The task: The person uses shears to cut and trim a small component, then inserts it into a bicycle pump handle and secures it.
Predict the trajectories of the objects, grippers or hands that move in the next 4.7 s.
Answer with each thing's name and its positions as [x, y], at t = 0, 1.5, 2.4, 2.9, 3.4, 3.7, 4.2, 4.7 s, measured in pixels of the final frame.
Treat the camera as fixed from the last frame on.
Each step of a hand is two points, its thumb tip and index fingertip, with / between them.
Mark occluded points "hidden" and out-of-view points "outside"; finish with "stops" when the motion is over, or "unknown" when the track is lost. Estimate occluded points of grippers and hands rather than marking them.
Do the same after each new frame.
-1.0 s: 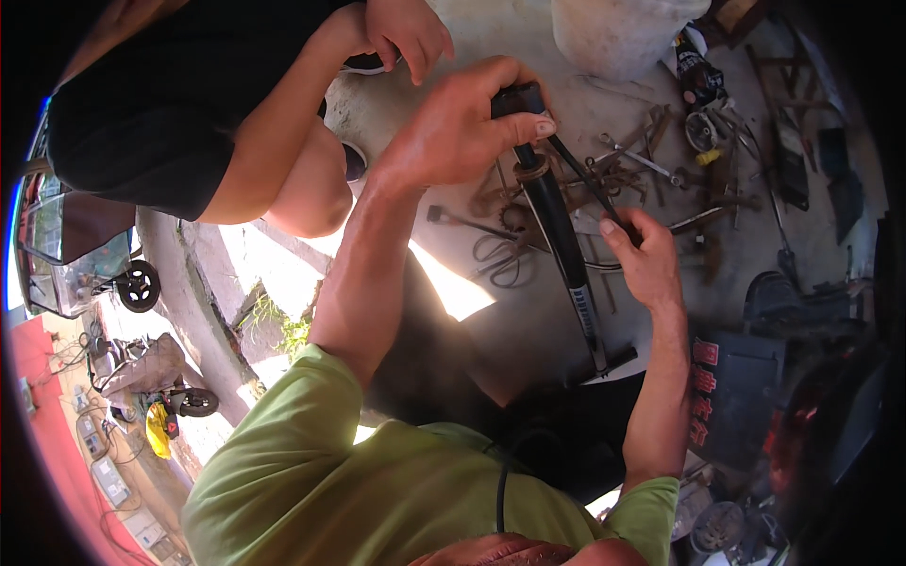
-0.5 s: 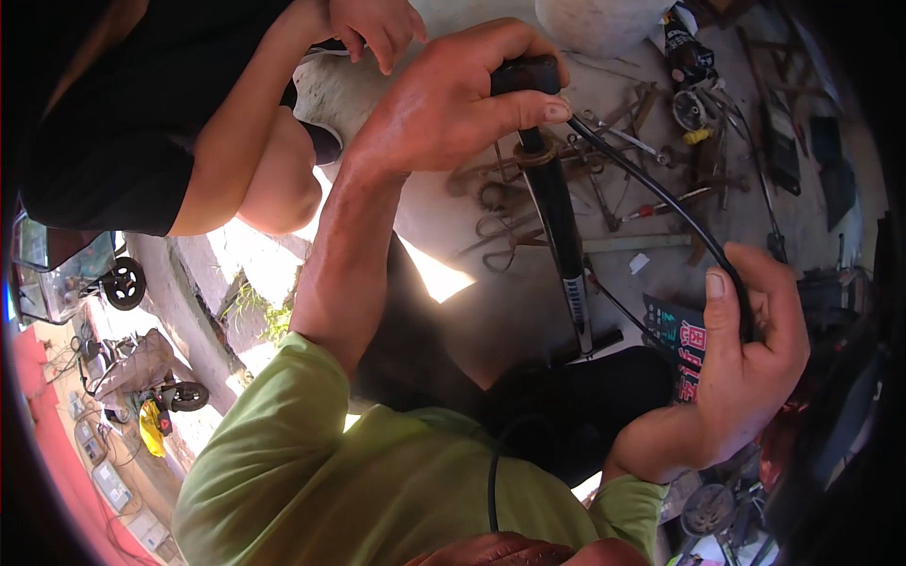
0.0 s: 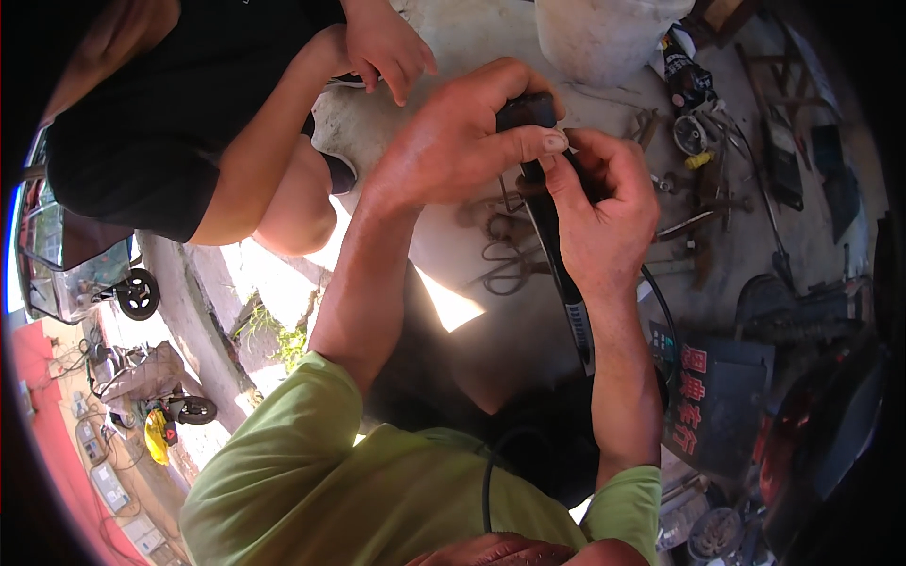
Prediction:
black bicycle pump: [546, 224] [517, 187] [515, 198] [515, 196] [518, 191] stops
black pump hose with white connector: [653, 283] [633, 283] [634, 279] [629, 279] [628, 280] [636, 272] stops
left hand: [559, 143]/[548, 114] [540, 79]/[535, 111] [522, 77]/[523, 110] [529, 77]/[524, 111] [533, 77]/[525, 106] [534, 76]/[531, 110] [532, 78]/[529, 113] [526, 78]/[531, 109]
right hand: [543, 158]/[567, 135] [525, 149]/[547, 138] [520, 140]/[531, 128] [523, 141]/[541, 135] [530, 133]/[541, 118] [523, 137]/[542, 131] [523, 137]/[538, 130] [522, 136]/[526, 131]

